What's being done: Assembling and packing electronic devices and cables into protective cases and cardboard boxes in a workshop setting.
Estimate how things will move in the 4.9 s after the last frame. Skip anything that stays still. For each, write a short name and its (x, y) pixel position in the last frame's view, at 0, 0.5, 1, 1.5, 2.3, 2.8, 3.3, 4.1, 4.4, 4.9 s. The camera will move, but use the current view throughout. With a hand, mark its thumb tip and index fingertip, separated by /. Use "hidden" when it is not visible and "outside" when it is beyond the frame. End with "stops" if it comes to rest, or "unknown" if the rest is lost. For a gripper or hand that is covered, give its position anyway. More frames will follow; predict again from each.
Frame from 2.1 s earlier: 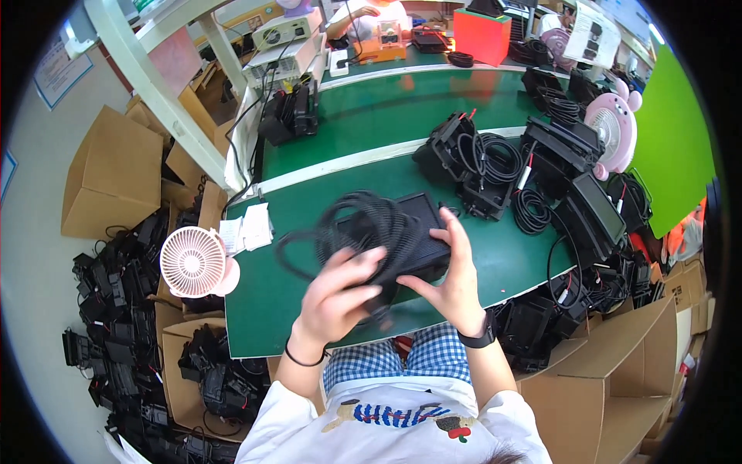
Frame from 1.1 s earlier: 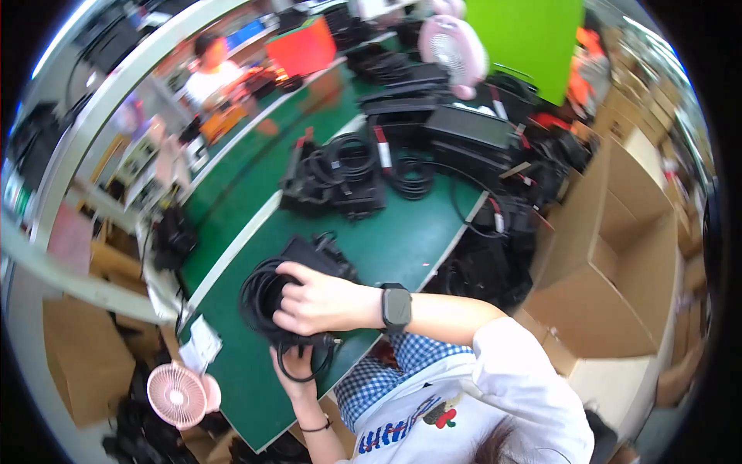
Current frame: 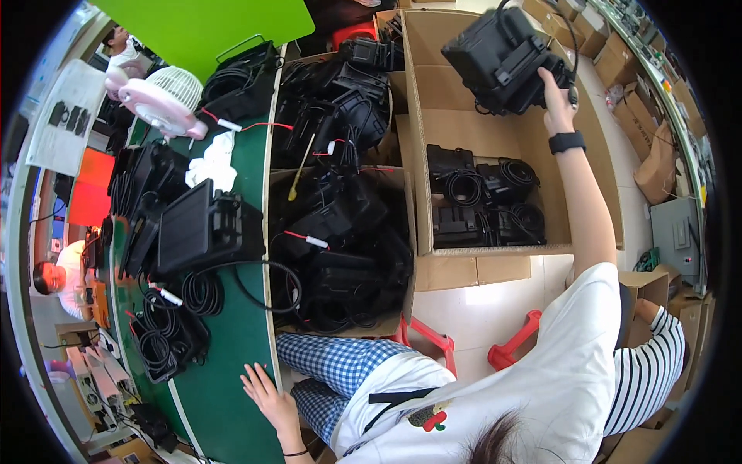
black plastic case with solar panel lid: (499, 60) (461, 101) (458, 131) hidden hidden hidden hidden hidden hidden hidden
coiled black cable: (556, 79) (520, 94) (492, 106) (471, 117) hidden hidden hidden hidden hidden hidden
black plastic case with solar panel lid: (154, 425) (154, 425) (154, 425) (154, 425) (154, 425) (154, 425) (154, 426) (196, 446) (238, 443) outside
coiled black cable: hidden hidden hidden hidden hidden hidden hidden (192, 445) (233, 430) outside
left hand: (276, 393)/(255, 365) (277, 402)/(253, 376) (278, 404)/(255, 381) (276, 404)/(255, 378) (285, 382)/(265, 361) (205, 404)/(198, 401) (166, 421)/(166, 431) (213, 441)/(208, 449) (274, 440)/(264, 451) (284, 453)/(270, 461)
right hand: (534, 68)/(545, 76) (477, 114)/(486, 127) (469, 141)/(466, 144) (450, 135)/(456, 119) (336, 136)/(329, 128) (451, 108)/(449, 103) unknown

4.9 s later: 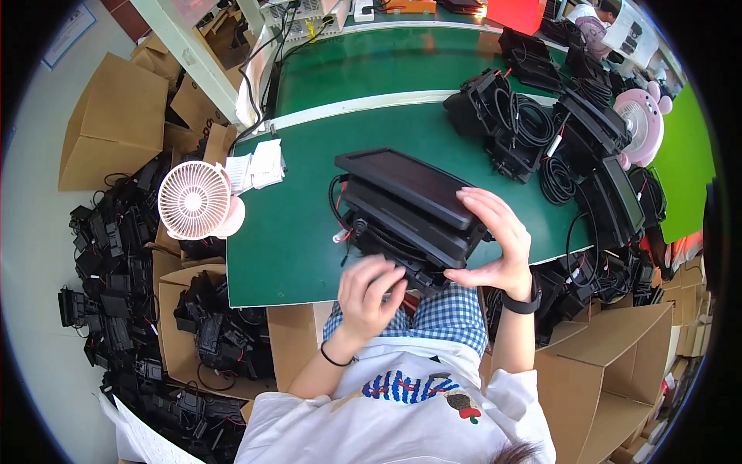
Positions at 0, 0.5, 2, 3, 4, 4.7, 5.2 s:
black plastic case with solar panel lid: (406, 220) (405, 218) (408, 240) (415, 225) (412, 223) (402, 232) (400, 234)
coiled black cable: (383, 239) (400, 244) (300, 229) stops
left hand: (403, 283)/(402, 270) (422, 287)/(432, 273) (360, 302)/(396, 302) (392, 242)/(373, 201) (415, 303)/(388, 277) (386, 259)/(336, 237) (366, 255)/(334, 227)
right hand: (446, 265)/(465, 198) (466, 161)/(468, 141) (458, 164)/(444, 148) (467, 158)/(456, 140) (464, 202)/(461, 163) (440, 284)/(455, 219) (433, 275)/(454, 220)

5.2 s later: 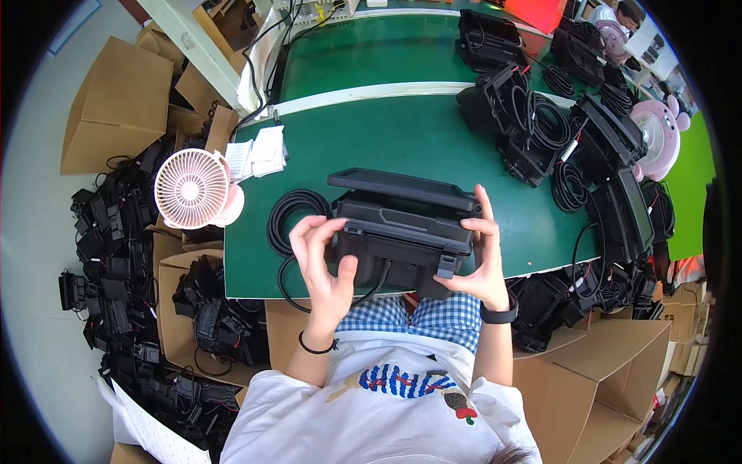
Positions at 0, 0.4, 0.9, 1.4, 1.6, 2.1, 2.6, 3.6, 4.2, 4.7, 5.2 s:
black plastic case with solar panel lid: (403, 235) (402, 236) (401, 230) (399, 232) (402, 230) (400, 232) (400, 237) (399, 233) (395, 230) (396, 233) (403, 220)
left hand: (367, 255)/(335, 223) (351, 248)/(341, 230) (355, 247)/(345, 236) (351, 230)/(336, 216) (364, 251)/(343, 228) (367, 251)/(344, 238) (352, 240)/(342, 230) (350, 236)/(330, 197) (353, 239)/(328, 191) (357, 244)/(322, 195) (400, 247)/(377, 193)
right hand: (436, 277)/(462, 223) (438, 265)/(459, 210) (439, 259)/(457, 202) (441, 258)/(458, 201) (443, 255)/(461, 199) (442, 258)/(459, 201) (442, 265)/(458, 209) (431, 263)/(448, 237) (442, 234)/(448, 230) (446, 243)/(456, 192) (446, 233)/(460, 186)

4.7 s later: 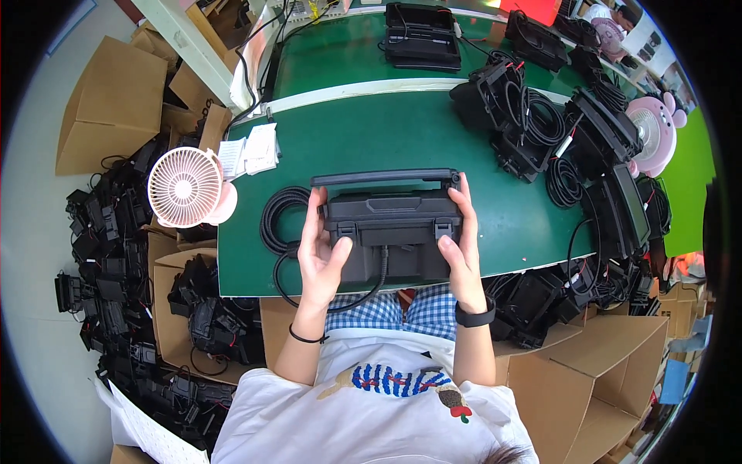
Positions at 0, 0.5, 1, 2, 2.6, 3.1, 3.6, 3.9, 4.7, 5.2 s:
black plastic case with solar panel lid: (390, 229) (400, 217) (413, 222) (388, 235) (380, 232) (423, 194) stops
coiled black cable: (290, 218) (290, 218) (290, 218) (290, 218) (290, 218) (290, 218) (291, 220) (295, 221) (306, 233) (307, 232)
left hand: (351, 240)/(316, 191) (394, 243)/(370, 188) (398, 238)/(427, 195) (384, 285)/(293, 248) (371, 282)/(270, 257) (389, 251)/(370, 228) (322, 258)/(316, 244) (326, 263)/(321, 250) (325, 275)/(329, 259) (327, 277)/(339, 251)
right hand: (441, 239)/(451, 188) (440, 229)/(455, 181) (433, 239)/(444, 206) (461, 232)/(461, 217) (453, 237)/(463, 216) (504, 199)/(496, 178) (444, 259)/(441, 260) (351, 271)/(346, 253) (338, 274)/(344, 259) (352, 276)/(348, 262)

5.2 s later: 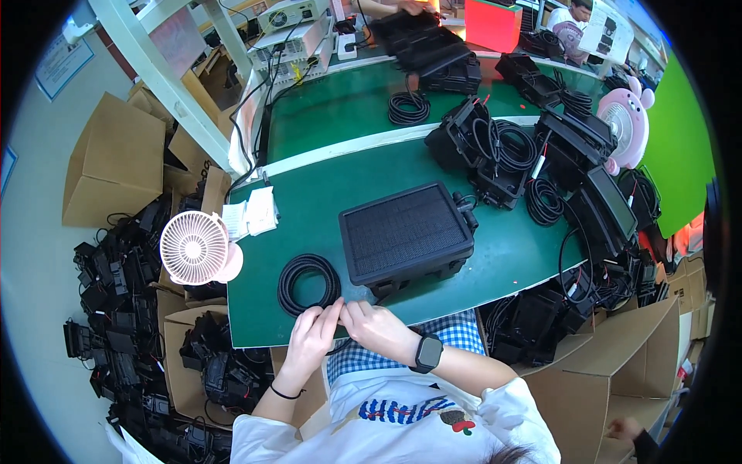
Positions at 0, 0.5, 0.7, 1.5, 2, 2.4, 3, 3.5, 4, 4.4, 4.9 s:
black plastic case with solar panel lid: (407, 238) (407, 238) (407, 238) (407, 238) (407, 238) (407, 238) (434, 245) (448, 253) (554, 241) (548, 237) (548, 237)
coiled black cable: (308, 285) (308, 285) (309, 285) (309, 280) (309, 281) (283, 282) (416, 235) (452, 240) (563, 225) (565, 218) (565, 218)
black plastic case with solar panel lid: (452, 74) (452, 74) (452, 74) (452, 74) (452, 74) (452, 74) (452, 74) (452, 74) (452, 74) (452, 74) (416, 61)
left hand: (331, 325)/(339, 300) (329, 326)/(343, 301) (326, 325)/(342, 296) (328, 321)/(344, 297) (328, 324)/(342, 301) (284, 314)/(275, 303) (397, 311)/(412, 298) (444, 304)/(429, 250) (528, 269)/(550, 217) (380, 118)/(376, 103) (342, 105)/(336, 100)
right hand: (354, 322)/(348, 310) (341, 315)/(349, 317) (345, 319)/(349, 310) (343, 316)/(348, 316) (339, 319)/(347, 315) (401, 271)/(412, 248) (430, 287)/(461, 242) (477, 288)/(482, 259) (549, 273)/(581, 255) (466, 319)/(472, 309) (418, 296)/(422, 289)

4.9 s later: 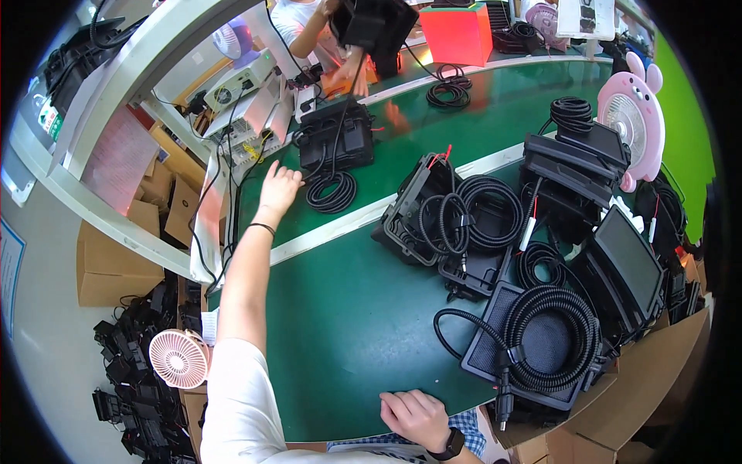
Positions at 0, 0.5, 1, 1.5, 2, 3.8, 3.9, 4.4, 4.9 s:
black plastic case with solar panel lid: (336, 138) (271, 196) (223, 377) (272, 438) (272, 425) (318, 403) (316, 403) (295, 417) (298, 420)
coiled black cable: hidden hidden (272, 283) (325, 372) (324, 409) (252, 402) (248, 412) stops
left hand: (301, 184)/(293, 180) (286, 214)/(275, 219) (285, 369)/(276, 372) (273, 393)/(272, 366) (303, 440)/(291, 416) (268, 427)/(255, 415) (315, 460)/(311, 453) (335, 438)/(325, 429) (354, 454)/(336, 432)
right hand: (385, 402)/(387, 397) (390, 392)/(390, 391) (400, 388)/(398, 379) (382, 382)/(392, 340) (401, 434)/(398, 351) (399, 436)/(418, 365) (398, 437)/(416, 365) (401, 433)/(397, 380) (391, 410)/(374, 394)

